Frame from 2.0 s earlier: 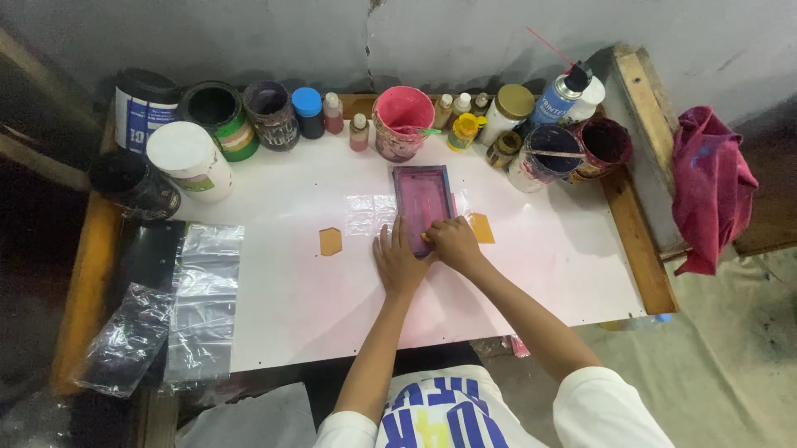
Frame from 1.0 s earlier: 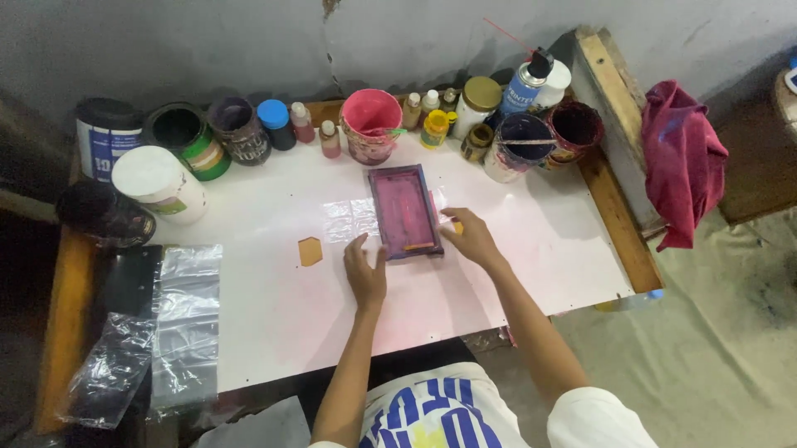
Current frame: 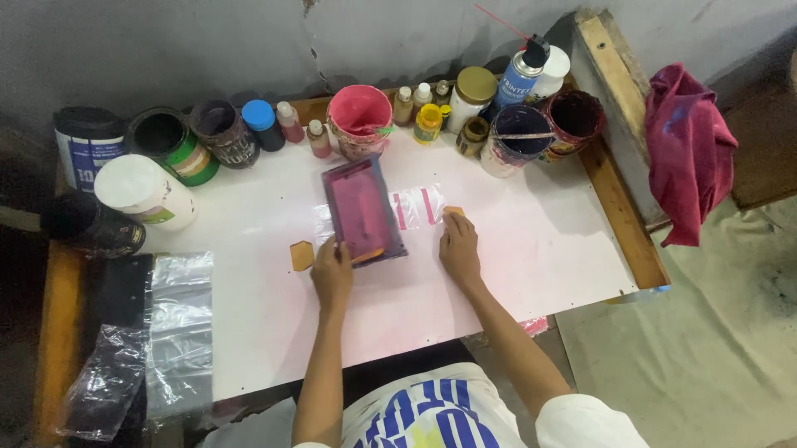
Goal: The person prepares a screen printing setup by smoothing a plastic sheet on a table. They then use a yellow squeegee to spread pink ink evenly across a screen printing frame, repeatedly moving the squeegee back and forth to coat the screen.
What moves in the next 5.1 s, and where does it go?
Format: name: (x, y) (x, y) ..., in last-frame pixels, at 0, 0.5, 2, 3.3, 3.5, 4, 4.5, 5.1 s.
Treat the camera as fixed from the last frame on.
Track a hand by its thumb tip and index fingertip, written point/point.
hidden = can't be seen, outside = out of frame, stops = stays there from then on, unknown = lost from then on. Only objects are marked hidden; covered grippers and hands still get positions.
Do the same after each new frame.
green-handled ink spatula: (376, 129) (376, 129) (376, 129) (382, 119) (384, 116) (404, 179) (413, 215) (415, 215)
right hand: (448, 231)/(445, 216) (448, 230)/(446, 215) (455, 227)/(470, 202) (393, 108)/(396, 109) (401, 108)/(401, 108) (445, 173)/(433, 176) (448, 208)/(437, 209) (450, 206)/(437, 209)

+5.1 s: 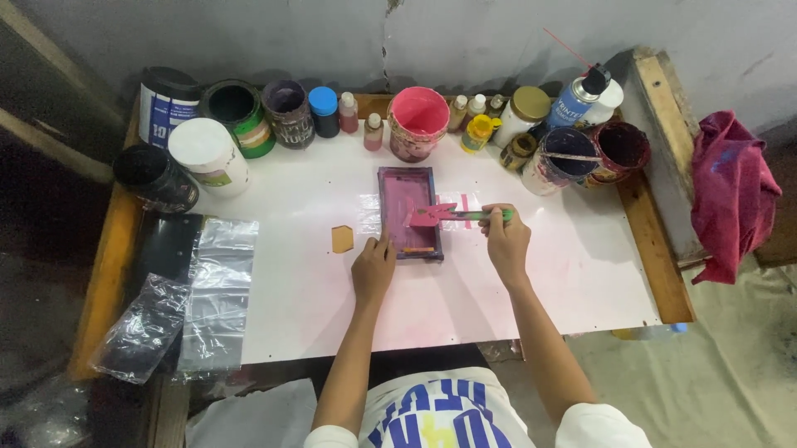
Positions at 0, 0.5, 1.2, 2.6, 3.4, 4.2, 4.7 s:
small yellow squeegee: (418, 250) (418, 250) (418, 250) (428, 211) (443, 182) (417, 197) (412, 204)
green-handled ink spatula: (460, 215) (457, 215) (471, 164) (446, 126) stops
left hand: (391, 242)/(389, 237) (391, 243)/(388, 236) (390, 243)/(389, 236) (398, 243)/(386, 227) (414, 254)/(401, 247) (427, 263)/(388, 216) (431, 258)/(392, 216)
right hand: (498, 211)/(484, 212) (494, 210)/(481, 211) (511, 166)/(497, 165) (431, 219)/(432, 208) (446, 182)/(450, 174) (417, 201)/(417, 198) (411, 201)/(414, 201)

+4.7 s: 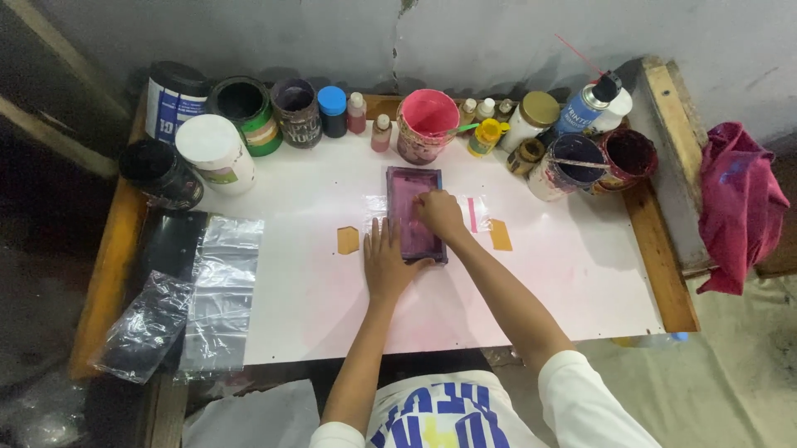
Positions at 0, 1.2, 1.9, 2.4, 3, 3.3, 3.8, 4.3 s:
small yellow squeegee: (418, 207) (416, 231) (413, 201) (413, 238) (415, 196) (413, 227) (426, 215) (424, 215)
right hand: (417, 203)/(420, 204) (421, 234)/(419, 229) (417, 207)/(412, 203) (420, 254)/(417, 234) (415, 198)/(413, 195) (420, 233)/(413, 227) (423, 218)/(426, 222) (423, 221)/(426, 220)

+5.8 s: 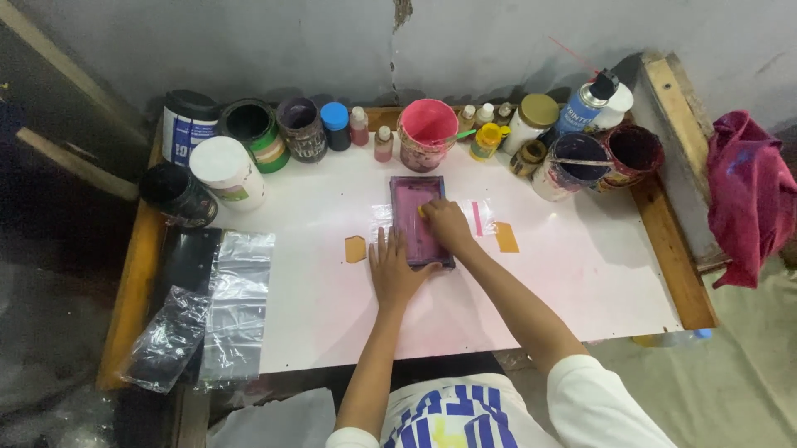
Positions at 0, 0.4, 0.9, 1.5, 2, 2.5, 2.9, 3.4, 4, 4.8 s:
small yellow squeegee: (423, 210) (423, 237) (431, 209) (422, 213) (419, 197) (419, 230) (424, 246) (419, 206) (424, 250) (429, 207)
right hand: (426, 213)/(423, 209) (428, 245)/(425, 237) (429, 214)/(432, 218) (423, 215)/(428, 216) (418, 198)/(417, 196) (421, 233)/(418, 230) (423, 245)/(421, 243) (425, 208)/(419, 204) (427, 249)/(425, 246) (427, 211)/(433, 213)

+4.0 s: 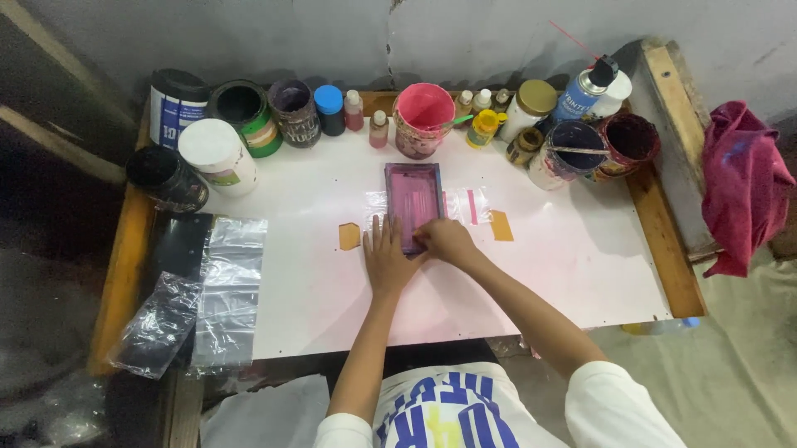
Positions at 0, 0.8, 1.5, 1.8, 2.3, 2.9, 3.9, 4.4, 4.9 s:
small yellow squeegee: (418, 239) (424, 196) (418, 193) (414, 185) (413, 207) (419, 194) (421, 236) (426, 198) (421, 196)
right hand: (422, 238)/(420, 235) (422, 200)/(428, 202) (416, 194)/(422, 194) (416, 186)/(415, 187) (418, 208)/(412, 207) (427, 201)/(422, 195) (425, 249)/(424, 236) (421, 204)/(430, 207) (414, 198)/(426, 199)

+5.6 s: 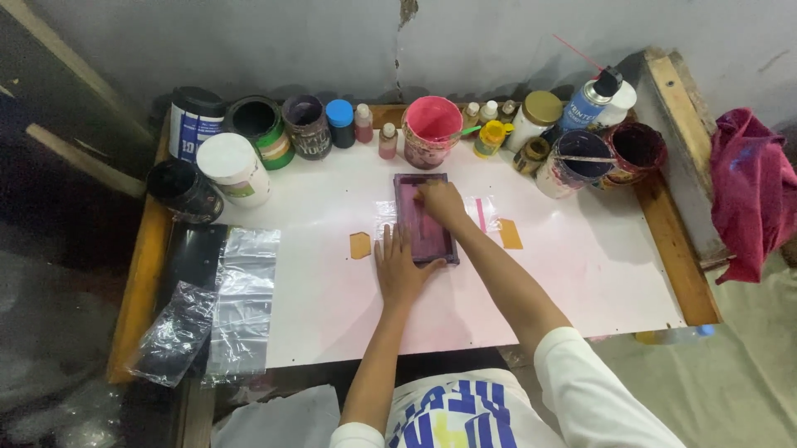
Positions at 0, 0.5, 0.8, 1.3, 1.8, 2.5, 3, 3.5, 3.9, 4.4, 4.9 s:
small yellow squeegee: (421, 194) (415, 237) (427, 238) (428, 199) (431, 217) (428, 212) (425, 208) (429, 203) (432, 200) (421, 202) (422, 238)
left hand: (448, 262)/(406, 225) (442, 262)/(404, 224) (444, 263)/(403, 223) (448, 263)/(402, 224) (427, 243)/(399, 217) (404, 221)/(403, 199) (405, 222)/(404, 200) stops
right hand: (417, 193)/(421, 194) (416, 244)/(415, 235) (427, 243)/(423, 238) (429, 201)/(427, 201) (433, 219)/(429, 219) (430, 214)/(431, 217) (426, 212)/(428, 214) (429, 205)/(438, 205) (432, 199)/(435, 203) (424, 203)/(423, 203) (428, 239)/(426, 241)

